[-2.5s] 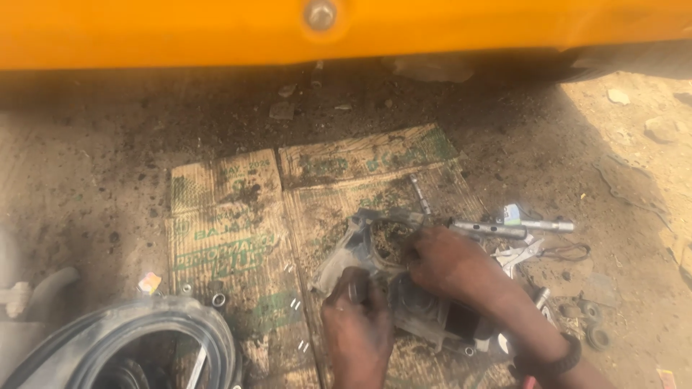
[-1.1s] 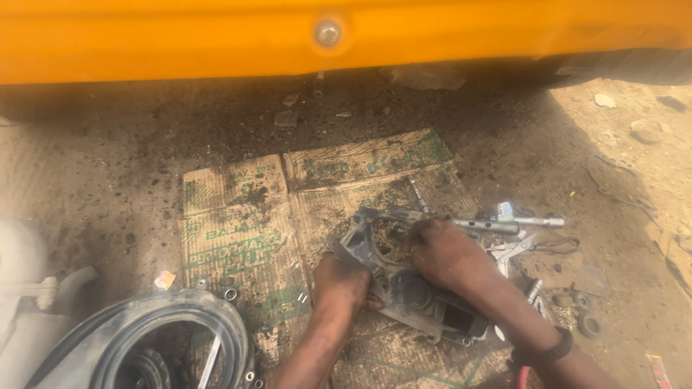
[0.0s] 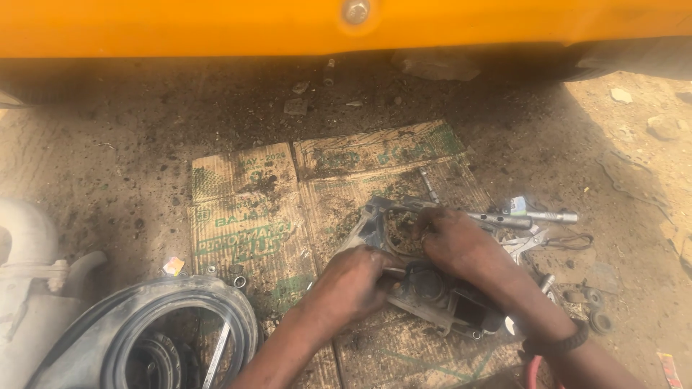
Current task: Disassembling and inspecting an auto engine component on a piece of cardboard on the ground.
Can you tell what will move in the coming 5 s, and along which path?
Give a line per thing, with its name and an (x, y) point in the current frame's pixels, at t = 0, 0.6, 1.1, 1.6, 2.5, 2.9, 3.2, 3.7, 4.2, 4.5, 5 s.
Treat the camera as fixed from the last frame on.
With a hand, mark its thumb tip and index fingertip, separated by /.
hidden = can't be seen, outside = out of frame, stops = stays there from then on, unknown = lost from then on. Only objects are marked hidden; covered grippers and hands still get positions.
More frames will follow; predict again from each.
grey engine cover with a round opening: (414, 263) (417, 262) (413, 262) (409, 265) (413, 267) (411, 266) (410, 267) (413, 266) (414, 270) (397, 299) (383, 252)
broken hacksaw blade: (391, 271) (394, 274) (396, 265) (372, 258) (372, 270) (378, 259) (400, 273) (354, 243) (322, 214) (314, 258) (307, 294)
left hand: (393, 277)/(405, 272) (382, 280)/(395, 273) (382, 275)/(391, 266) (372, 275)/(377, 272) (386, 280)/(389, 270) (368, 276)/(386, 254) (382, 278)/(398, 263) (375, 266)/(382, 263) (325, 231)/(324, 225) (313, 273)/(323, 262) (320, 282)/(322, 271)
right hand: (437, 239)/(421, 238) (432, 238)/(416, 234) (427, 240)/(416, 235) (435, 237)/(418, 236) (430, 253)/(449, 213) (432, 251)/(446, 217) (429, 252)/(443, 225) (432, 253)/(446, 217) (430, 253)/(443, 229) (410, 266)/(411, 253) (378, 225)/(357, 198)

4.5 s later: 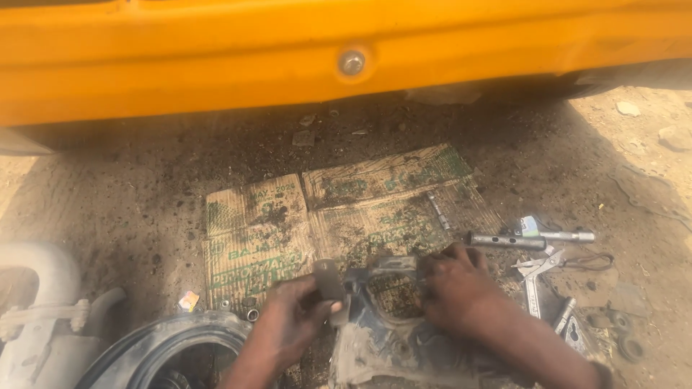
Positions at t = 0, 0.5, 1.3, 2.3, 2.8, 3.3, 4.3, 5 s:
grey engine cover with a round opening: (416, 330) (399, 283) (400, 291) stops
broken hacksaw blade: (331, 291) (326, 328) (339, 371) (313, 306) (312, 316) (316, 320) (301, 292) (331, 345)
left hand: (331, 306)/(340, 294) (338, 316)/(339, 304) (346, 351)/(351, 349) (323, 319)/(327, 308) (328, 323)/(325, 314) (330, 325)/(330, 318) (320, 310)/(321, 300) (343, 353)/(338, 335)
right hand: (427, 295)/(427, 281) (392, 255)/(370, 229) (403, 258)/(386, 233) (403, 259)/(385, 232) (410, 260)/(391, 231) (406, 260)/(390, 231) (411, 259)/(392, 234) (411, 258)/(394, 238)

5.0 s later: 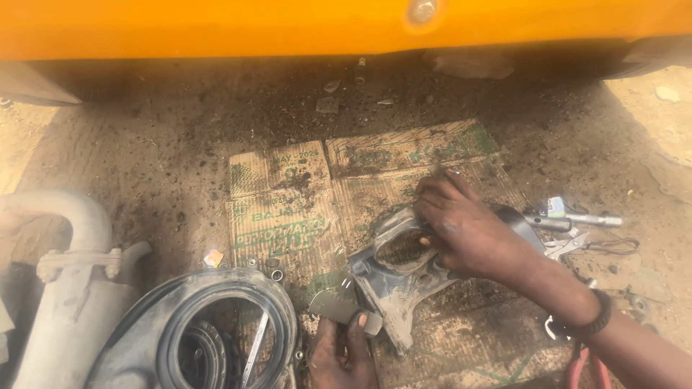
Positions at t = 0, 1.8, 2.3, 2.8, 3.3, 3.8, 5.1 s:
grey engine cover with a round opening: (424, 263) (421, 257) (420, 252) (418, 250) (416, 252) (419, 247) (410, 251)
broken hacksaw blade: (346, 312) hidden (371, 343) (358, 326) (342, 305) (344, 276) (337, 271)
right hand: (433, 231)/(417, 210) (424, 232)/(404, 197) (417, 232)/(399, 194) (417, 226)/(395, 195) (411, 227)/(394, 200) (415, 226)/(396, 200) (406, 229)/(388, 201)

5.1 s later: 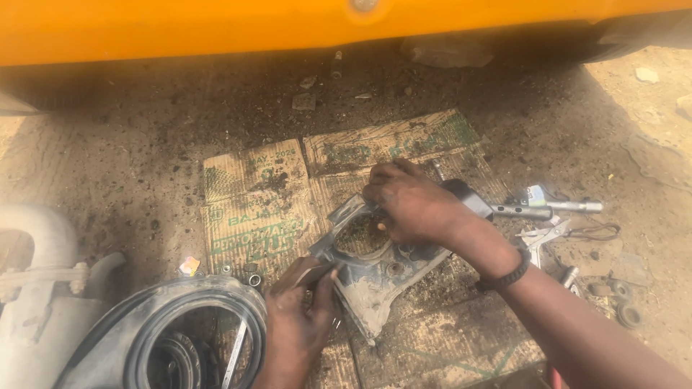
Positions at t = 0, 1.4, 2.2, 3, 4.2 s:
broken hacksaw blade: (314, 274) (344, 334) (330, 331) (320, 309) (335, 314)
left hand: (327, 279)/(330, 274) (351, 317)/(348, 306) (345, 316)/(346, 299) (334, 296)/(340, 294) (344, 301)/(350, 287)

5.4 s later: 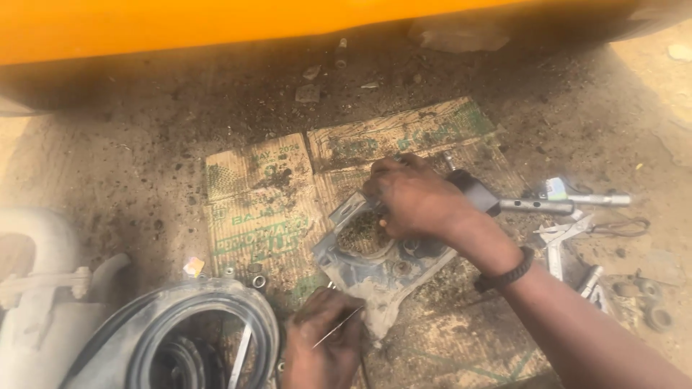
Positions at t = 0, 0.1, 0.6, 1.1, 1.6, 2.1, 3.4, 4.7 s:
broken hacksaw blade: (336, 328) (326, 299) (323, 291) (332, 286) (328, 286) (325, 296) (323, 305) (339, 293)
left hand: (351, 299)/(354, 298) (354, 295)/(354, 292) (348, 299)/(348, 295) (355, 283)/(353, 271) (348, 283)/(354, 279) (354, 298)/(350, 292) (367, 315)/(362, 308) (371, 314)/(363, 316)
right hand: (398, 221)/(369, 195) (394, 224)/(372, 200) (384, 225)/(370, 194) (394, 219)/(381, 194) (386, 228)/(369, 197) (396, 221)/(374, 193) stops

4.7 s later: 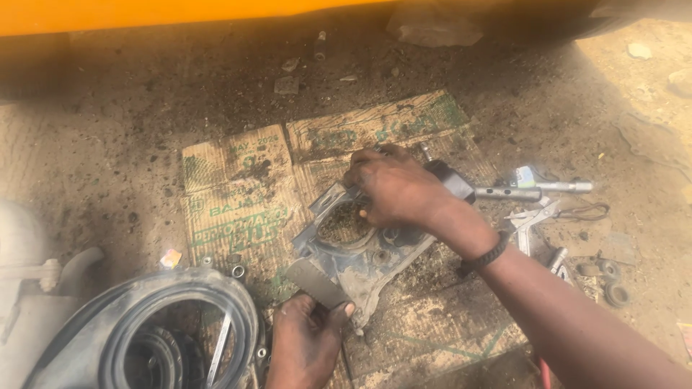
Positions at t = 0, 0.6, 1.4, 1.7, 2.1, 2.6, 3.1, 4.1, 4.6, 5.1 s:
broken hacksaw blade: (320, 285) (334, 282) (343, 261) (332, 264) (253, 289) (297, 339) (296, 344) (325, 287) (301, 275) (325, 255)
left hand: (352, 305)/(344, 306) (363, 309)/(357, 306) (364, 301)/(356, 294) (363, 303)/(356, 295) (312, 305)/(312, 323) (339, 331)/(330, 329) (331, 331)/(325, 334) (356, 302)/(347, 304) (351, 294)/(335, 271) (338, 255)/(337, 259)
right hand: (373, 217)/(347, 183) (379, 218)/(365, 198) (375, 218)/(348, 184) stops

